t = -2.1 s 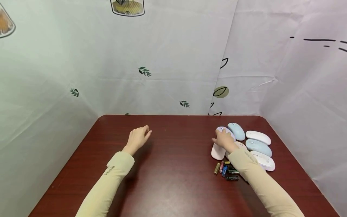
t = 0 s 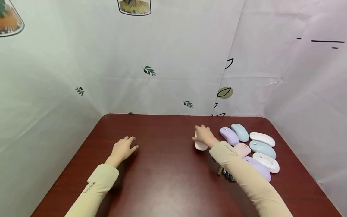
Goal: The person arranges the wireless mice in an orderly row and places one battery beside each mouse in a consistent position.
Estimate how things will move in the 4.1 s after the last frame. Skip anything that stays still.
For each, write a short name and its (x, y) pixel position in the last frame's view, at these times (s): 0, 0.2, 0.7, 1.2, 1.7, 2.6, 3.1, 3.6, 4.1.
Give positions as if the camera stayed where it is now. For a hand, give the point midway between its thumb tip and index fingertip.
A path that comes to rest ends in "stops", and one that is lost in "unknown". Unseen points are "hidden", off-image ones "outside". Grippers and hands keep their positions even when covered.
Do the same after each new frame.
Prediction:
flat pale pink wireless mouse: (201, 141) (192, 139) (168, 137) (152, 134) (146, 137) (144, 138) (147, 137) stops
left hand: (132, 144) (132, 148) (128, 155) (122, 161) (124, 164) (121, 164) (128, 162) (134, 153) (137, 146)
right hand: (192, 134) (182, 133) (159, 131) (144, 128) (139, 132) (137, 132) (142, 122) (161, 117) (181, 112)

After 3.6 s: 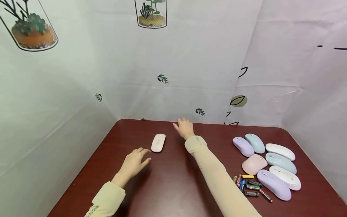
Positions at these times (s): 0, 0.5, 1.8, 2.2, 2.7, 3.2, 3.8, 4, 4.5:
lavender wireless mouse: (243, 146) (243, 146) (243, 146) (243, 146) (243, 146) (244, 146) (242, 146) (241, 145) (235, 144)
left hand: (146, 158) (149, 151) (158, 144) (161, 143) (159, 147) stops
right hand: (173, 123) (193, 118) (235, 127) (242, 133) (240, 141) (237, 142) (236, 143) (235, 142) (228, 139)

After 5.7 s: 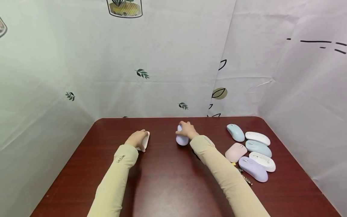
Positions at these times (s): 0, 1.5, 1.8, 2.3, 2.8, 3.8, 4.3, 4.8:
lavender wireless mouse: (182, 136) (165, 141) stops
left hand: (143, 144) (143, 145) (143, 145) (143, 144) (143, 143) (160, 135) (166, 138) (166, 143)
right hand: (175, 129) (157, 137) (157, 137) (157, 137) (160, 129) (189, 130) (217, 131) (242, 144)

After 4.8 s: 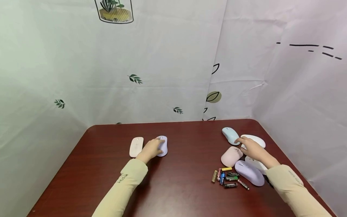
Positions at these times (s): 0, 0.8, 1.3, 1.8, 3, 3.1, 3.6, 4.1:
light blue wireless mouse: (254, 151) (254, 151) (253, 150) (253, 150) (251, 147) (250, 146) (242, 141) (226, 138)
right hand: (237, 147) (251, 154) (249, 153) (250, 153) (246, 145) (244, 144) (235, 137) (218, 132)

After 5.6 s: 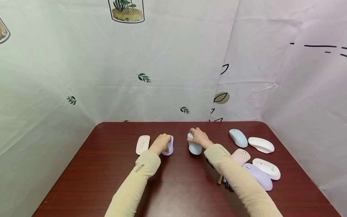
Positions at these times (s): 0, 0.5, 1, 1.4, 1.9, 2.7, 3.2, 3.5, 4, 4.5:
light blue wireless mouse: (195, 143) (188, 144) stops
right hand: (187, 138) (181, 138) (178, 140) (178, 140) (178, 140) (187, 134) (200, 133) (209, 136) (234, 147) (259, 157)

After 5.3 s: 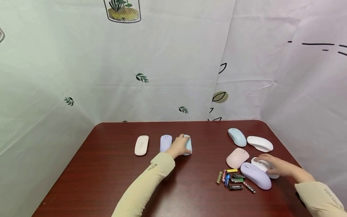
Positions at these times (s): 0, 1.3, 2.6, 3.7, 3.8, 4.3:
flat white wireless mouse: (265, 168) (265, 162) (215, 139) (208, 143) stops
right hand: (261, 170) (259, 161) (209, 136) (202, 142) stops

